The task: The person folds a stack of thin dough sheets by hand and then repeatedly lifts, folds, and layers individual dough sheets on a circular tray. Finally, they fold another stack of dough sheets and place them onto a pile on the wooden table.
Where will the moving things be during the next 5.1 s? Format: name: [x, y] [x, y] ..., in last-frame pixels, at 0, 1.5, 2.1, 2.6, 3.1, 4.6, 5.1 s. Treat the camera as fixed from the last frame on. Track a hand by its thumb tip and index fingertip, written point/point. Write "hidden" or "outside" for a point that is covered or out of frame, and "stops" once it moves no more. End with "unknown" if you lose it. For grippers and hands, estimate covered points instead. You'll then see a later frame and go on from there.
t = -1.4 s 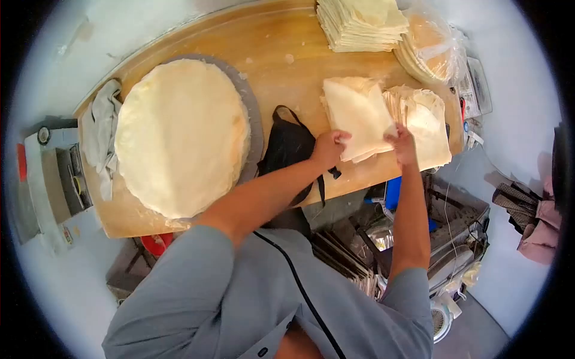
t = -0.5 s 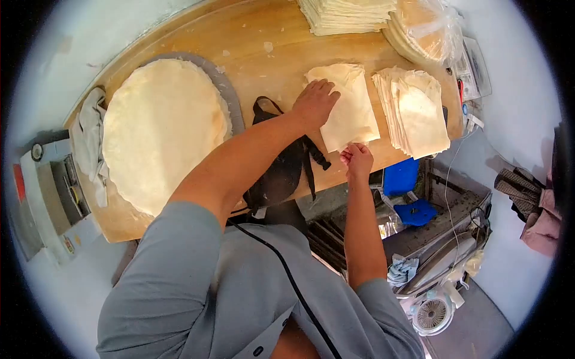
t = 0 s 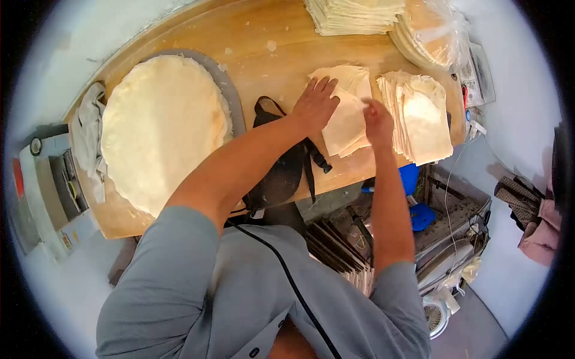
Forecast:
thin pale dough sheet: [165, 133] [165, 133] [165, 133] [165, 133] [165, 133] [166, 137] [155, 142]
left hand: [327, 107]/[334, 98] [327, 119]/[340, 106] [321, 121]/[340, 106] [236, 152]/[241, 138] [169, 209]/[171, 202] [158, 222]/[159, 216] [149, 216]/[150, 210]
right hand: [368, 110]/[365, 102] [374, 141]/[375, 137] [345, 105]/[361, 88] [340, 123]/[360, 107] [229, 118]/[232, 114] [211, 111]/[215, 113] [158, 121]/[162, 116]

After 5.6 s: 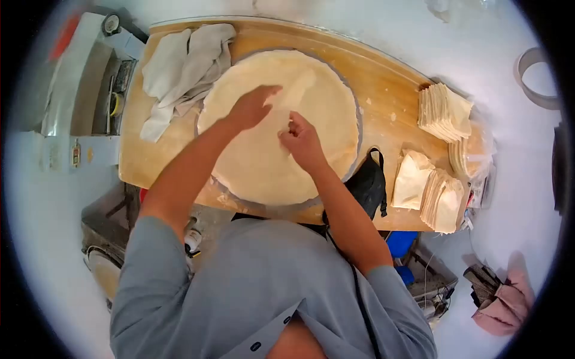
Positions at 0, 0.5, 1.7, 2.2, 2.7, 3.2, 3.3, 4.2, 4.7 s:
thin pale dough sheet: [268, 128] [245, 139] [197, 176] [252, 69] [275, 131] [274, 122] [270, 113] [279, 120] [277, 122]
left hand: [267, 105]/[279, 89] [245, 100]/[251, 102] [155, 273]/[152, 255] [130, 137]/[125, 129] [231, 194]/[231, 192] [220, 179]/[216, 176] [212, 139]/[206, 128] [224, 138]/[222, 115] [307, 183]/[317, 157]
right hand: [281, 132]/[282, 119] [265, 192]/[260, 177] [286, 177]/[290, 165] [394, 86]/[387, 77] [344, 159]/[337, 157] [352, 146]/[350, 143] [343, 120]/[349, 121] [346, 145]/[351, 132] [348, 151]/[356, 148]

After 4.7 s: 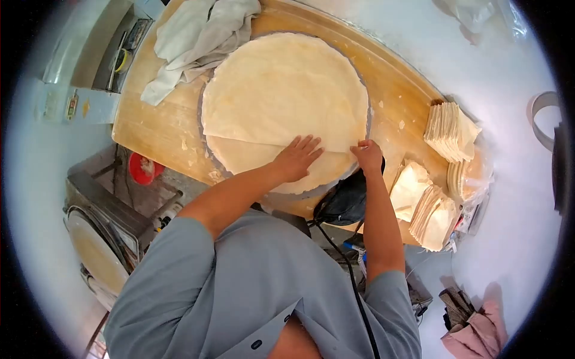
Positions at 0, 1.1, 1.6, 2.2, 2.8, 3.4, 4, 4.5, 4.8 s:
thin pale dough sheet: [286, 106] [271, 109] [258, 108] [265, 109] [262, 110] [259, 110] [285, 107] [289, 106] [296, 116]
left hand: [306, 173]/[321, 148] [302, 166]/[312, 148] [287, 158]/[291, 145] [279, 150]/[284, 140] [277, 150]/[278, 145] [216, 129]/[214, 133] [293, 152]/[294, 141] [281, 133]/[283, 109] [266, 122]/[264, 118]
right hand: [353, 149]/[361, 147] [318, 134]/[319, 130] [279, 122]/[281, 121] [323, 75]/[318, 76] [293, 101]/[305, 80] [281, 125]/[291, 103] [300, 129]/[299, 137] [303, 130]/[314, 130] [312, 135]/[315, 131]

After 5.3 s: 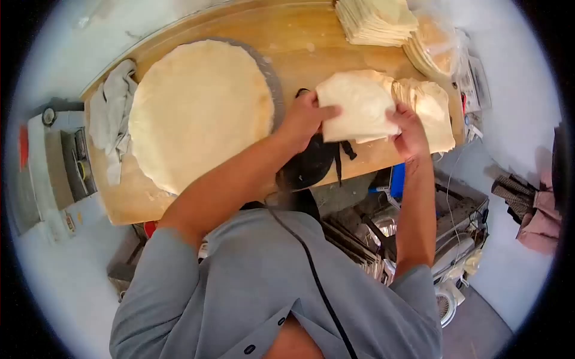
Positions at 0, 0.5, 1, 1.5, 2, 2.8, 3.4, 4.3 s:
thin pale dough sheet: [356, 106] [371, 101] [376, 103] [371, 105] [376, 105] [370, 104] stops
left hand: [339, 109]/[336, 96] [365, 118]/[361, 109] [375, 120]/[373, 108] [365, 97]/[361, 94] [371, 97]/[372, 88] [364, 114]/[370, 89] [355, 110]/[366, 88] [192, 212]/[193, 205]
right hand: [387, 111]/[382, 100] [393, 115]/[391, 115] [392, 120]/[390, 118] [389, 124]/[390, 122] [390, 126]/[392, 124] [371, 93]/[383, 79] [362, 113]/[378, 99] [278, 94]/[279, 91]

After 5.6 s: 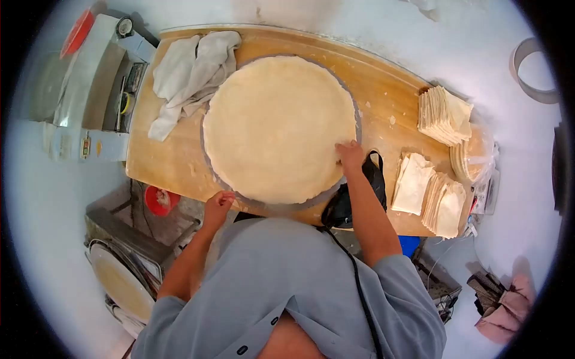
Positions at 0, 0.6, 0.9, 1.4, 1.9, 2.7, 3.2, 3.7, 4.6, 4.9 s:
thin dough sheet with a small tear: [279, 129] [263, 123] [250, 129] [231, 168] [223, 150] [260, 65] [284, 123] [278, 132] stops
left hand: [231, 199]/[232, 195] [251, 110]/[256, 90] [250, 83]/[279, 78] [241, 153]/[245, 140] [175, 143]/[182, 130] [146, 76]/[146, 60] [205, 153]/[211, 149] [277, 200]/[273, 181] [260, 190]/[260, 188] [252, 192]/[255, 186]
right hand: [340, 144]/[343, 144] [261, 136]/[268, 137] [239, 181]/[245, 175] [226, 228]/[227, 221] [247, 232]/[230, 217] [407, 35]/[394, 9] [334, 189]/[330, 186] [320, 196]/[318, 193] [350, 138]/[353, 131] [346, 127]/[354, 124]

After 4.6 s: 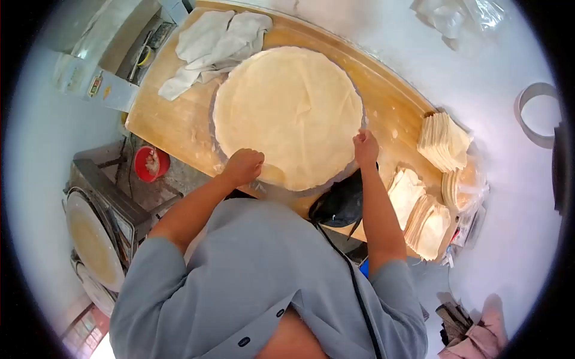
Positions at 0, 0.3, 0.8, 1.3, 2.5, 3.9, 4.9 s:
thin dough sheet with a small tear: [288, 118] [286, 118] [289, 122] [278, 104] [286, 114] [290, 127] [276, 128]
left hand: [258, 166]/[259, 163] [251, 165]/[255, 160] [248, 180]/[250, 177] [234, 144]/[236, 145] [227, 142]/[230, 146] [277, 125]/[278, 102] [315, 175]/[316, 156]
right hand: [354, 138]/[358, 133] [351, 128]/[359, 128] [372, 158]/[373, 155] [352, 83]/[349, 88] [366, 136]/[365, 137] [362, 141]/[371, 139] [300, 136]/[298, 129]

